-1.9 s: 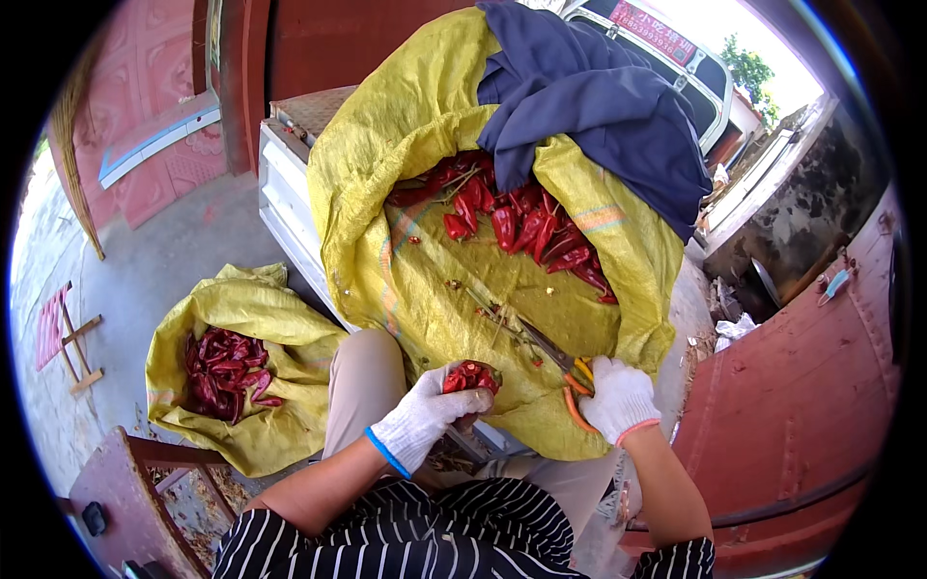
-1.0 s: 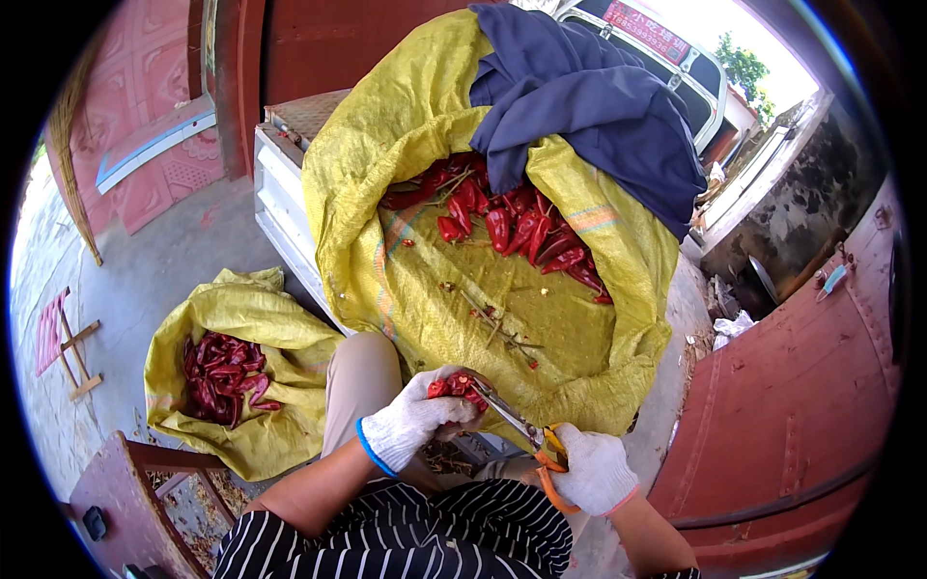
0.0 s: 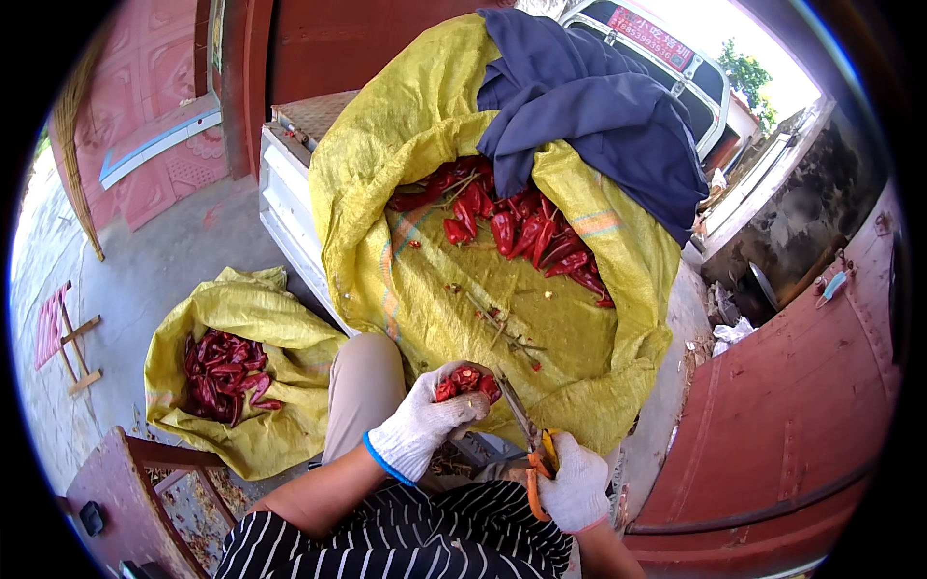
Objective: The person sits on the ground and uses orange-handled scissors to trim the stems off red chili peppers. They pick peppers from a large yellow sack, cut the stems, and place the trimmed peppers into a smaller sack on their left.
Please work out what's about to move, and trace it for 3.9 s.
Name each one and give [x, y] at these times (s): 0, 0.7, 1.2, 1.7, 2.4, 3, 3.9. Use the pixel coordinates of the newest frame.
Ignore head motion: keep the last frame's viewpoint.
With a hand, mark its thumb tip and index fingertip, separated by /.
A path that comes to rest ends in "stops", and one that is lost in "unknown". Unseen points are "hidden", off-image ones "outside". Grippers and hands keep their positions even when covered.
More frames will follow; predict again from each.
orange-handled scissors: [533, 443] [530, 442] [529, 455] [548, 450] [567, 359] [567, 359] [552, 330]
bunch of red chili peppers: [468, 385] [463, 393] [468, 400] [476, 403] [454, 378] [477, 342] [460, 363]
left hand: [483, 402]/[488, 386] [474, 413]/[476, 410] [479, 415]/[480, 423] [485, 417]/[492, 422] [467, 397]/[471, 385] [494, 369]/[487, 313] [469, 384]/[472, 372]
right hand: [518, 473]/[550, 448] [518, 479]/[555, 431] [524, 480]/[542, 457] [538, 477]/[566, 465] [520, 288]/[535, 270] [533, 281]/[526, 271] [556, 370]/[564, 350]

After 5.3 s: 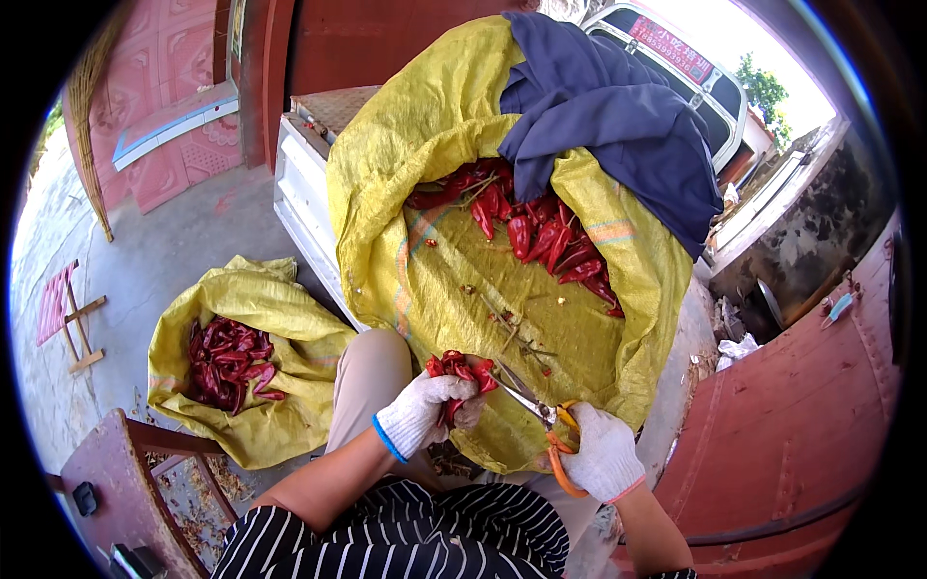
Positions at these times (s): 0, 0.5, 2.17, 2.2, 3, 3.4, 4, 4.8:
orange-handled scissors: [547, 418] [539, 438] [534, 458] [534, 457] [563, 330] [573, 330] stops
bunch of red chili peppers: [461, 376] [464, 389] [468, 407] [468, 408] [267, 362] hidden hidden hidden
left hand: [470, 385]/[478, 374] [475, 407]/[484, 402] [480, 414]/[471, 433] [480, 415]/[471, 434] [279, 359]/[273, 358] [209, 375]/[197, 366] [215, 359]/[189, 349] [494, 328]/[523, 351]
right hand: [540, 453]/[572, 414] [534, 465]/[562, 441] [524, 483]/[559, 461] [525, 484]/[559, 463] [566, 353]/[591, 356] [586, 300]/[593, 291] [578, 264]/[574, 254] [586, 329]/[602, 313]

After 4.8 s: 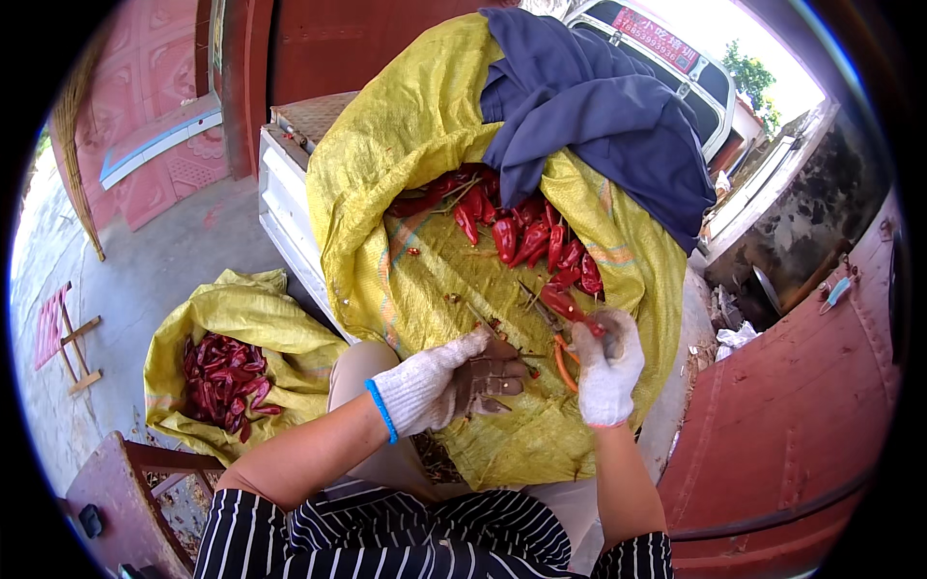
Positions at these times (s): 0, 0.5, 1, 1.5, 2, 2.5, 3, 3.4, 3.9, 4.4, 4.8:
bunch of red chili peppers: [568, 308] [493, 366] [490, 397] [489, 410] [469, 391] [459, 385] [493, 408] [472, 385] [472, 393] [439, 367] [441, 373]
left hand: [480, 337]/[513, 358] [496, 379]/[498, 363] [500, 421]/[510, 405] [491, 432]/[496, 426] [473, 409]/[479, 402] [480, 416]/[486, 397] [488, 427]/[500, 370] [485, 405]/[492, 395] [487, 413]/[488, 412] [457, 401]/[456, 383] [455, 393]/[462, 392]
right hand: [578, 332]/[593, 315] [515, 381]/[527, 357] [495, 409]/[505, 381] [508, 393]/[499, 394] [510, 402]/[502, 396] [596, 340]/[607, 323] [516, 383]/[503, 379] [493, 435]/[500, 376] [500, 396]/[499, 381] [529, 374]/[519, 359] [563, 283]/[556, 265]

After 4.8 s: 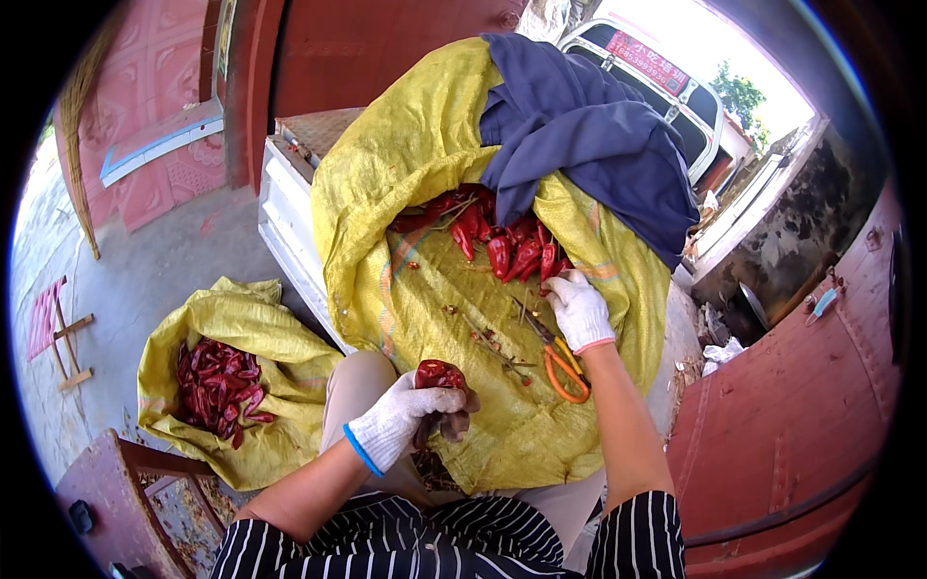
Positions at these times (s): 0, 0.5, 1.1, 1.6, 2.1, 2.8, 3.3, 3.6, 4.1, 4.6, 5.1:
bunch of red chili peppers: [440, 379] [456, 393] [461, 398] [457, 401] [431, 384] [434, 387] [425, 381] [440, 376] [434, 377] [435, 381] [453, 384]
left hand: [454, 398]/[460, 398] [466, 403]/[466, 399] [482, 432]/[485, 407] [480, 428]/[482, 410] [455, 397]/[447, 396] [451, 398]/[456, 398] [444, 384]/[466, 375] [449, 384]/[457, 369] [438, 393]/[456, 368] [444, 384]/[472, 374] [458, 407]/[462, 387]
right hand: [554, 299]/[548, 282] [493, 437]/[480, 425] [487, 403]/[487, 389] [512, 379]/[504, 380] [530, 292]/[521, 263] [524, 286]/[513, 267] [539, 342]/[529, 327] [470, 437]/[451, 425] [542, 300]/[526, 280] [540, 343]/[550, 329] [491, 433]/[479, 421]

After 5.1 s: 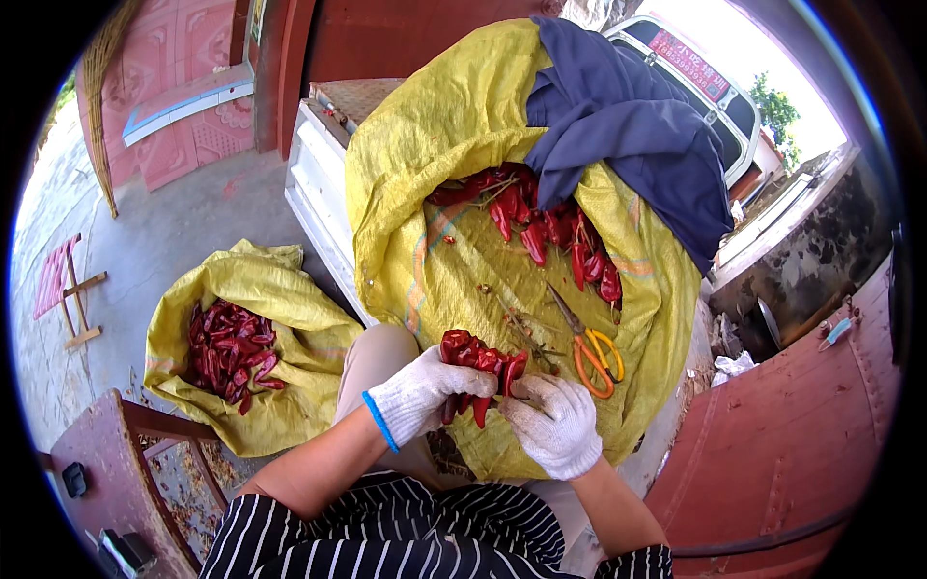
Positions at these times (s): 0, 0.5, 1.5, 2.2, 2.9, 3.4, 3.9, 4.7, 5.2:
bunch of red chili peppers: hidden hidden hidden hidden [513, 259] [483, 345] [443, 340] [434, 333] [430, 335]
left hand: [483, 390]/[488, 370] [494, 396]/[495, 382] [503, 411]/[506, 390] [192, 345]/[163, 304] [411, 350]/[411, 322] [480, 363]/[490, 349] [469, 352]/[472, 335] [448, 342]/[444, 325] [447, 342]/[448, 337]
right hand: [514, 419]/[503, 406] [508, 398]/[522, 383] [529, 351]/[520, 359] [553, 296]/[551, 284] [520, 283]/[525, 278] [480, 389]/[492, 378] [537, 260]/[552, 252] [519, 263]/[529, 248] [542, 225]/[549, 220]

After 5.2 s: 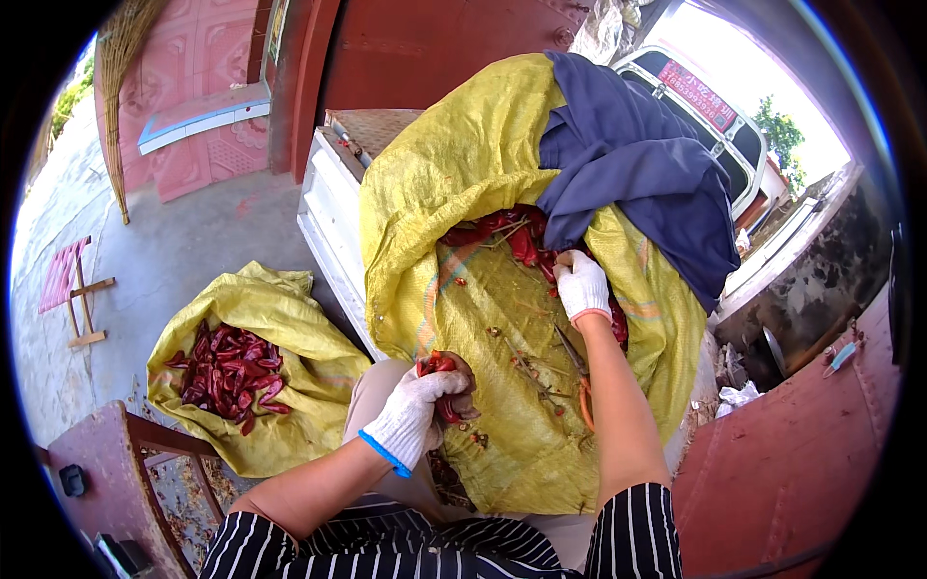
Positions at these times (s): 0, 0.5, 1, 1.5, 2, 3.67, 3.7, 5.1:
orange-handled scissors: [581, 369] [581, 369] [581, 369] [581, 369] [584, 375] [546, 462] stops
bunch of red chili peppers: [439, 375] [437, 373] [437, 373] [475, 392] [475, 391] [478, 408] [476, 406] [477, 419]
left hand: [456, 382]/[456, 377] [467, 389]/[461, 380] [465, 391]/[462, 383] [497, 423]/[485, 397] [490, 406]/[487, 389] [476, 417]/[489, 409] [475, 417]/[491, 407] [485, 435]/[494, 423]
right hand: [552, 265]/[559, 259] [557, 267]/[560, 265] [536, 267]/[535, 253] [512, 396]/[510, 395] [586, 414]/[606, 396] [540, 498]/[539, 494] [539, 498]/[538, 492] [547, 493]/[578, 463]

